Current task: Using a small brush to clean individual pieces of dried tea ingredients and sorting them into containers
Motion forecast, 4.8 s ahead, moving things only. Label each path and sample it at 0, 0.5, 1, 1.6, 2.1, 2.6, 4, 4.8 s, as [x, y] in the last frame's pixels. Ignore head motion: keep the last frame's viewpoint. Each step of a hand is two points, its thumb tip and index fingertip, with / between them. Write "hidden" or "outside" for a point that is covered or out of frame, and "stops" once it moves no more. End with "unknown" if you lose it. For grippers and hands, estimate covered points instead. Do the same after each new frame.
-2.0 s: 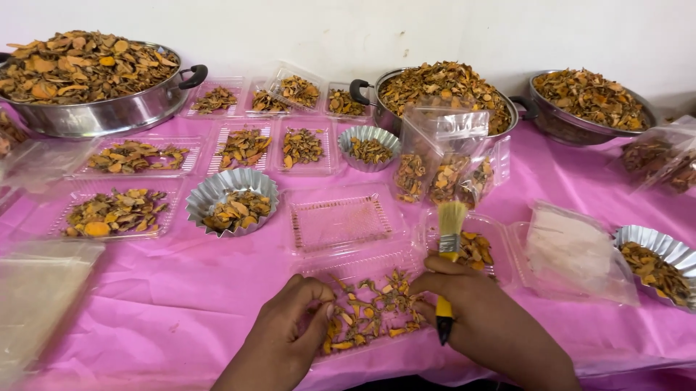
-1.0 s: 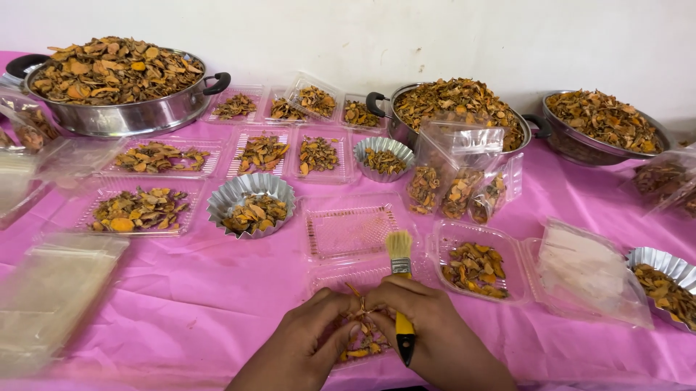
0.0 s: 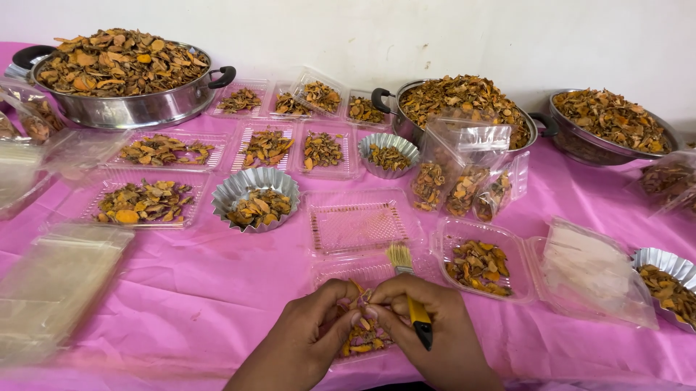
small yellow-handled brush: [412, 298] [408, 300] [422, 290] [418, 288] [436, 333] [397, 357] [374, 321] [384, 316]
left hand: [361, 315]/[362, 312] [351, 305]/[346, 324] [352, 312]/[343, 328] [350, 317]/[339, 331] [347, 311]/[338, 326] [350, 311]/[349, 325] [344, 319]/[344, 325] [345, 311]/[344, 321]
right hand: [369, 312]/[372, 309] [365, 316]/[364, 304] [375, 305]/[373, 292] [379, 294]/[376, 288] [448, 356]/[446, 349] [409, 341]/[402, 348] [354, 318]/[349, 313] [364, 320]/[358, 310]

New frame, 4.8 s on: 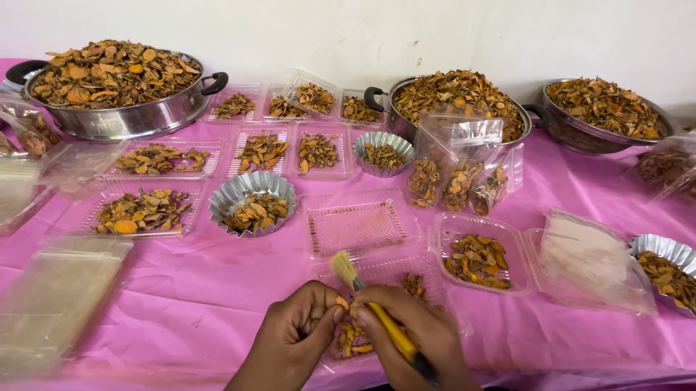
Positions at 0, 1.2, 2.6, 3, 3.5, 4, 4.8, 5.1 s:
small yellow-handled brush: [381, 314] [373, 314] [426, 275] [387, 288] [424, 324] [400, 350] [379, 290] [381, 293]
pale dried root slice: hidden hidden hidden [346, 301] [340, 301] [334, 294] [347, 301] [352, 304]
right hand: [361, 319]/[355, 310] [355, 311]/[353, 317] [396, 299]/[398, 305] [349, 304]/[351, 305] [425, 330]/[419, 307] [400, 349]/[381, 359] [351, 312]/[360, 319] [357, 304]/[360, 311]

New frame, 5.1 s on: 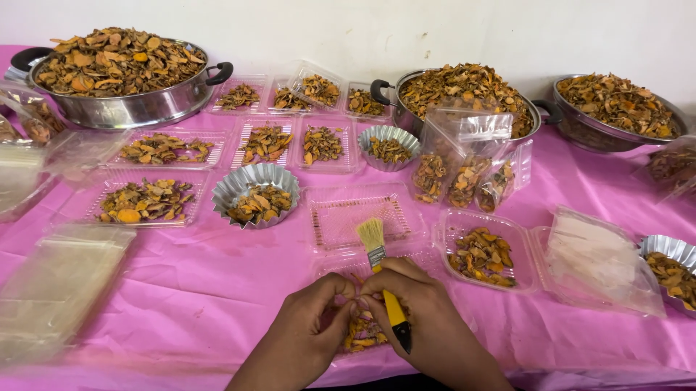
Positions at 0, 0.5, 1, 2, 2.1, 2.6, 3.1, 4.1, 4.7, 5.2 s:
small yellow-handled brush: [387, 287] [389, 291] [402, 288] [404, 355] [423, 351] [378, 294] [380, 288] [412, 361] [376, 298] [512, 234]
pale dried root slice: [357, 298] [355, 298] [343, 297] [338, 291] [336, 295] [344, 311] [349, 294] [343, 291] [355, 301] hidden
left hand: [353, 306]/[355, 310] [352, 307]/[351, 315] [346, 309]/[337, 321] [342, 300]/[330, 318] [342, 296]/[333, 317] [342, 312]/[326, 326] [349, 307]/[343, 319] [346, 305]/[332, 321] [352, 320]/[344, 326] [345, 303]/[340, 313]
right hand: [362, 298]/[365, 304] [364, 302]/[363, 307] [379, 300]/[370, 291] [404, 363]/[403, 363] [422, 361]/[410, 367] [361, 329]/[343, 301] [360, 301]/[358, 305] [405, 366]/[396, 359] [369, 307]/[361, 302] [493, 234]/[489, 222]

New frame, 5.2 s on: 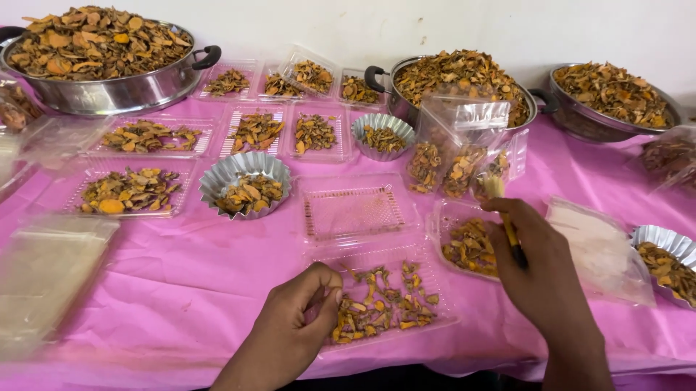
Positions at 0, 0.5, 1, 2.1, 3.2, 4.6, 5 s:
small yellow-handled brush: [508, 225] [461, 261] [394, 266] [356, 286] [394, 342] [362, 290] [370, 298]
dried orange root slice: hidden hidden hidden [334, 288] [324, 282] [328, 281] [318, 276]
left hand: [337, 296]/[332, 306] [339, 301]/[333, 311] [345, 301]/[337, 314] [340, 300]/[333, 311] [331, 297]/[313, 307] [329, 293]/[331, 299] [326, 291]/[311, 301]
right hand: [488, 226]/[485, 213] [426, 292]/[416, 278] [405, 308]/[370, 298] [337, 296]/[342, 295] [389, 341]/[388, 319] [340, 291]/[338, 287] [350, 301]/[348, 282]

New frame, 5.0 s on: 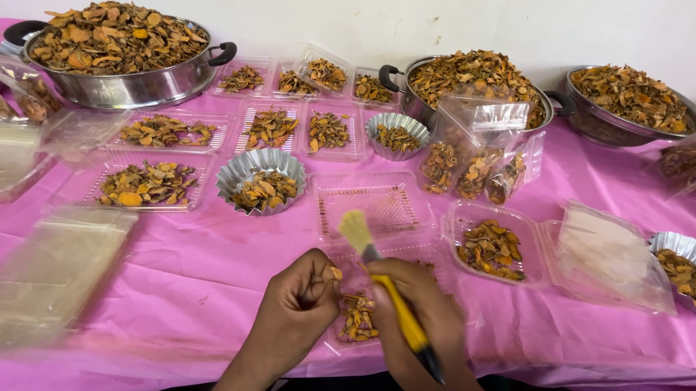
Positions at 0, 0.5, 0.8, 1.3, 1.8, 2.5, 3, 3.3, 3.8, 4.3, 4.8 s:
small yellow-handled brush: [391, 295] [406, 336] [417, 300] [511, 239] [422, 279] [408, 282] [455, 289] [429, 328] [435, 337] [410, 305] [394, 318]
thin dried orange root slice: hidden hidden hidden hidden hidden [366, 296] [365, 284] [356, 279] [357, 277] [364, 289] [359, 291]
left hand: [342, 288]/[328, 298] [339, 289]/[328, 302] [346, 296]/[341, 303] [349, 286]/[351, 293] [347, 289]/[349, 293] [357, 294]/[360, 295] [353, 298]/[339, 310] [350, 294]/[340, 307] [350, 290]/[338, 306] [355, 297]/[352, 307] [357, 296]/[355, 312]
right hand: [371, 299]/[369, 279] [405, 331]/[393, 310] [403, 300]/[384, 293] [483, 237]/[481, 242] [420, 302]/[381, 275] [393, 311]/[384, 310] [430, 300]/[417, 277] [419, 329]/[394, 313] [443, 324]/[416, 311] [376, 300]/[377, 288] [369, 306]/[370, 305]

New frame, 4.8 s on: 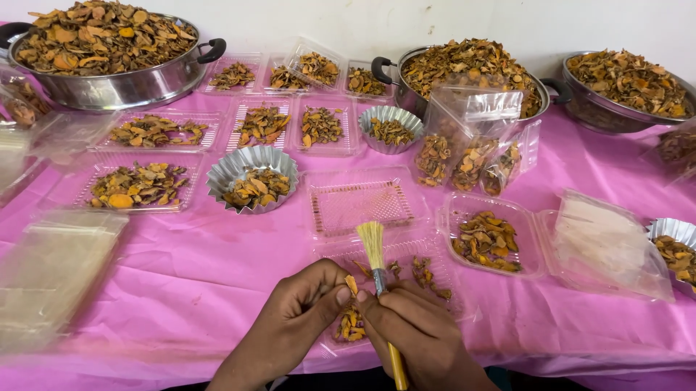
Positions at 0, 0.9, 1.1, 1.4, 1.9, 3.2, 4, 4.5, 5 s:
small yellow-handled brush: [386, 312] [382, 308] [419, 304] [442, 329] [434, 327] [552, 224] [386, 284] [379, 307] [411, 270]
thin dried orange root slice: [351, 286] [347, 279] [349, 278] [350, 279] [344, 273] hidden hidden hidden hidden
left hand: [349, 291]/[348, 307] [345, 286]/[359, 291] [345, 282]/[346, 299] [348, 287]/[346, 301] [345, 283]/[355, 293] [334, 273]/[344, 273] [334, 271]/[337, 281] [331, 277]/[342, 275] [336, 278]/[339, 285]
right hand: [360, 301]/[361, 300] [358, 304]/[357, 295] [401, 310]/[402, 274] [417, 320]/[407, 299] [411, 316]/[403, 304] [516, 218]/[518, 211] [353, 302]/[347, 301] [346, 325]/[344, 331] [375, 290]/[374, 286]

